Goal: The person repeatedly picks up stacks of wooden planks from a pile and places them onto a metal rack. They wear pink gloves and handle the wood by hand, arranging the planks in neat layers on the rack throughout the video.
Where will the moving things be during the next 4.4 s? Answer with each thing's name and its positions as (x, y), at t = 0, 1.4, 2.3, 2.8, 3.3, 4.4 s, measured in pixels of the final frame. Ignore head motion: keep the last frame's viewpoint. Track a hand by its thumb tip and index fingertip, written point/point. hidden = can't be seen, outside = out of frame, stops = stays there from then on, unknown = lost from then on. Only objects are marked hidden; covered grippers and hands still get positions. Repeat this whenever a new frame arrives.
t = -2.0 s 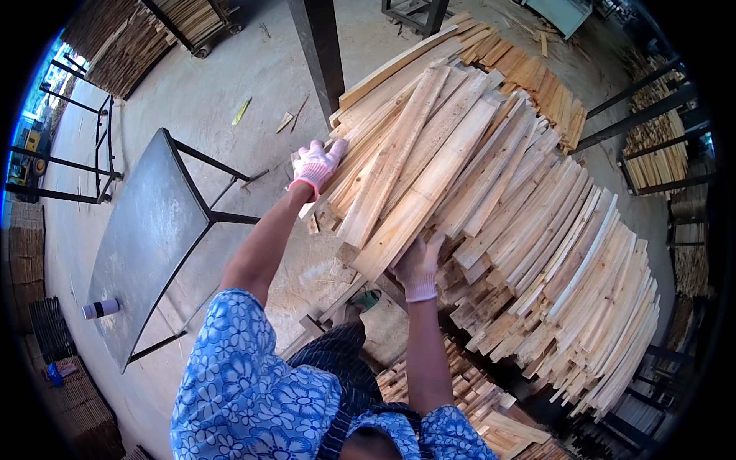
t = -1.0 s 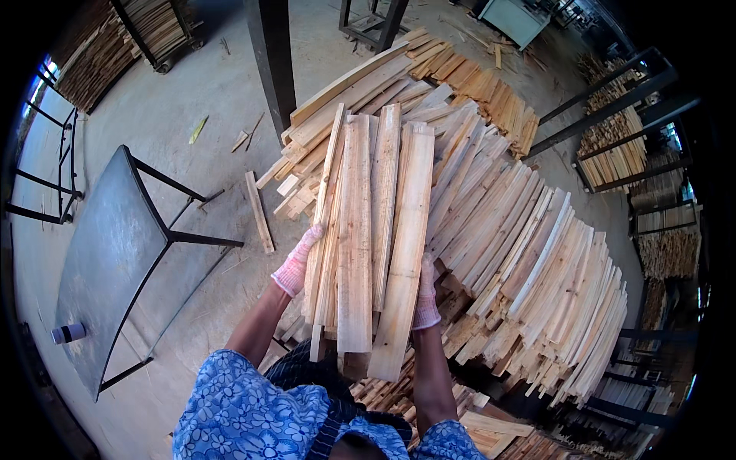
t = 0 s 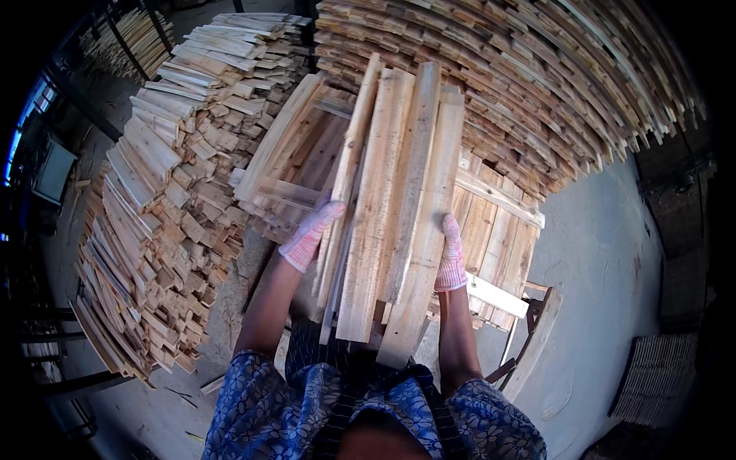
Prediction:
bundle of wooden planks: (391, 207) (472, 223) stops
pale wooden plank: (276, 136) (276, 136) (288, 126) (288, 145) (283, 144) (273, 124)
knotty wooden plank: hidden (395, 212) (361, 179) (340, 162) (305, 146) (305, 146)
wooden plank: hidden (506, 264) (407, 205) (365, 185) (336, 171) (334, 156)
wooden plank: hidden hidden hidden hidden (318, 124) (316, 106)
left hand: (334, 205)/(342, 202) (408, 232)/(400, 194) (300, 151)/(292, 128) (295, 138)/(286, 133) (296, 118)/(287, 119) (294, 245)/(305, 233)
right hand: (453, 217)/(438, 210) (509, 269)/(532, 259) (396, 206)/(406, 211) (346, 163)/(385, 155) (366, 161)/(397, 149) (325, 146)/(356, 149)

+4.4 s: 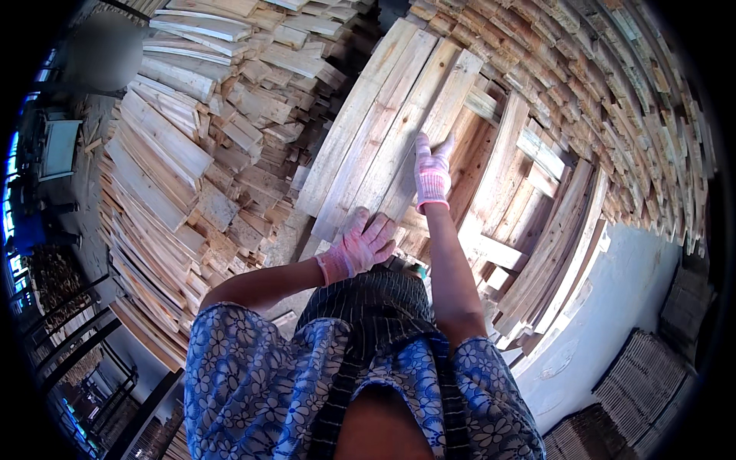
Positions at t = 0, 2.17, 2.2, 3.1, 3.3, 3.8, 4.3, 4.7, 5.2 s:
wooden plank: (428, 144) (429, 161) (429, 161) (429, 161) (429, 161) (435, 145) (443, 167) (431, 171) (443, 165)
wooden plank: (495, 178) (495, 178) (495, 178) (495, 178) (472, 197) (509, 203) (502, 198) (489, 201) (480, 194)
wooden plank: hidden (576, 249) (577, 262) (514, 218) (523, 216) stops
left hand: (377, 256)/(390, 244) (395, 128)/(381, 98) (408, 138)/(398, 106) (402, 182)/(407, 167) (422, 180)/(421, 165) (419, 163)/(417, 148) (448, 184)/(440, 145) (437, 175)/(435, 134) (439, 160)/(437, 135)
right hand: (419, 135)/(453, 135) (560, 253)/(581, 257) (564, 262)/(582, 267) (480, 195)/(504, 184) (448, 155)/(448, 154) (469, 173)/(495, 168) stops

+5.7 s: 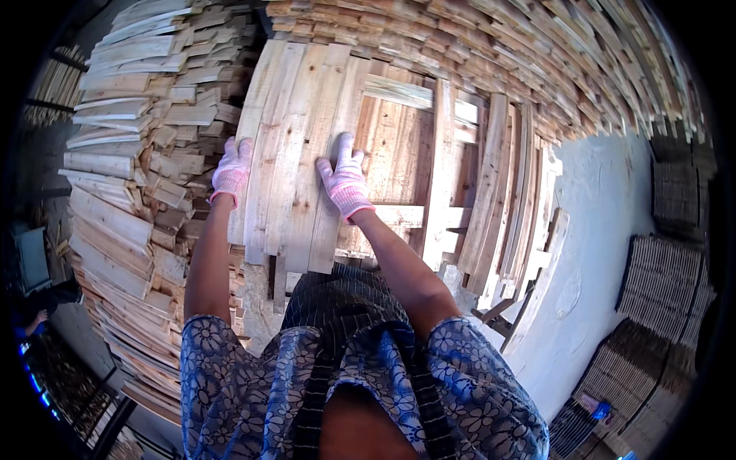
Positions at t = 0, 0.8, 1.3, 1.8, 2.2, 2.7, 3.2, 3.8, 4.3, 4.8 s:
wooden plank: (340, 163) (329, 161) (322, 159) stops
wooden plank: (439, 172) (445, 183) (392, 170) (343, 160) stops
wooden plank: hidden (474, 182) (449, 186) (359, 157) (362, 161) (362, 161) hidden hidden hidden hidden
wooden plank: hidden (511, 189) (528, 190) (425, 165) (380, 158) (380, 161) hidden hidden hidden hidden
reddish wooden plank: hidden hidden hidden hidden (475, 192) (475, 192) (468, 195) (494, 202) (413, 173) (386, 169)
wooden plank: hidden hidden hidden hidden hidden (500, 194) (545, 215) (547, 212) (512, 196) (450, 174)
left hand: (243, 146)/(231, 139) (453, 190)/(443, 152) (466, 194)/(450, 159) (363, 175)/(352, 143) (229, 159)/(226, 148) (397, 185)/(391, 161) (477, 173)/(448, 159) (513, 194)/(501, 155) (420, 176)/(415, 140) (401, 172)/(390, 143)
right hand: (320, 159)/(349, 137) (489, 213)/(513, 204) (517, 223)/(525, 227) (407, 190)/(432, 171) (356, 170)/(376, 154) (478, 198)/(499, 192) (541, 204)/(544, 194) (531, 213)/(546, 201) (494, 202)/(514, 179) (430, 175)/(455, 155)

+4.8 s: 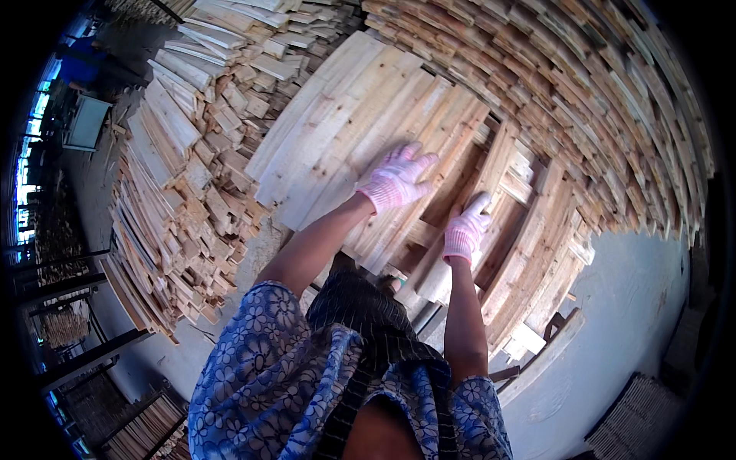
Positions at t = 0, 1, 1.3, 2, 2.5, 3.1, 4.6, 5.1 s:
wooden plank: (474, 209) (439, 197) (439, 197) (439, 197) (439, 197) hidden hidden hidden
knotty wooden plank: hidden hidden (529, 264) (451, 201) (454, 206) hidden hidden hidden
wooden plank: hidden (532, 267) (570, 280) (549, 291) (477, 219) hidden hidden hidden
wooden plank: hidden hidden hidden (542, 294) (542, 294) (487, 248) hidden hidden
narrow orange-edged wooden slat: hidden hidden hidden hidden hidden hidden (171, 277) (199, 230)
pair of narrow wooden slats: hidden hidden hidden hidden hidden hidden (174, 268) (265, 176)
left hand: (427, 188)/(428, 158) (479, 256)/(480, 240) (540, 289)/(532, 245) (454, 218)/(463, 188) (454, 224)/(456, 200) (427, 243)/(428, 210) (178, 293)/(184, 296) (217, 240)/(221, 227)
right hand: (458, 207)/(489, 198) (528, 265)/(550, 238) (558, 280)/(583, 268) (530, 305)/(558, 293) (465, 215)/(482, 200) (493, 210)/(505, 196) (185, 289)/(184, 261) (286, 251)/(299, 196)

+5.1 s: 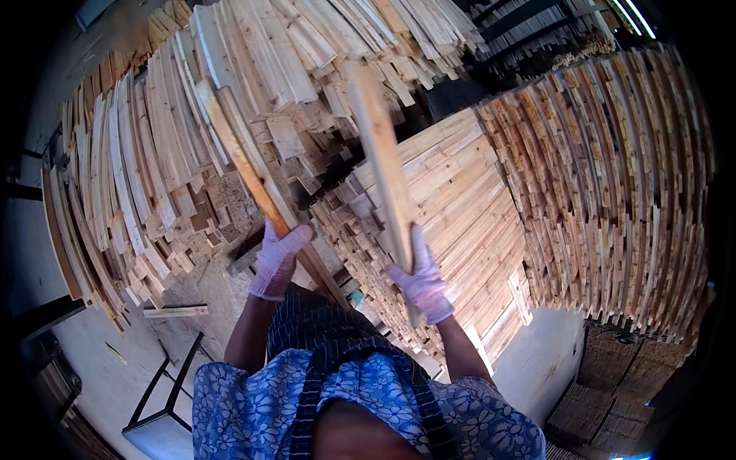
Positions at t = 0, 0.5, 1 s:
narrow orange-edged wooden slat: (267, 201) (349, 273) (370, 251)
pair of narrow wooden slats: (389, 190) (454, 219) (456, 223)
left hand: (301, 227)/(294, 211) (361, 272)/(351, 273) (386, 256)/(370, 245)
right hand: (386, 270)/(415, 225) (449, 255)/(465, 230) (463, 260)/(468, 238)

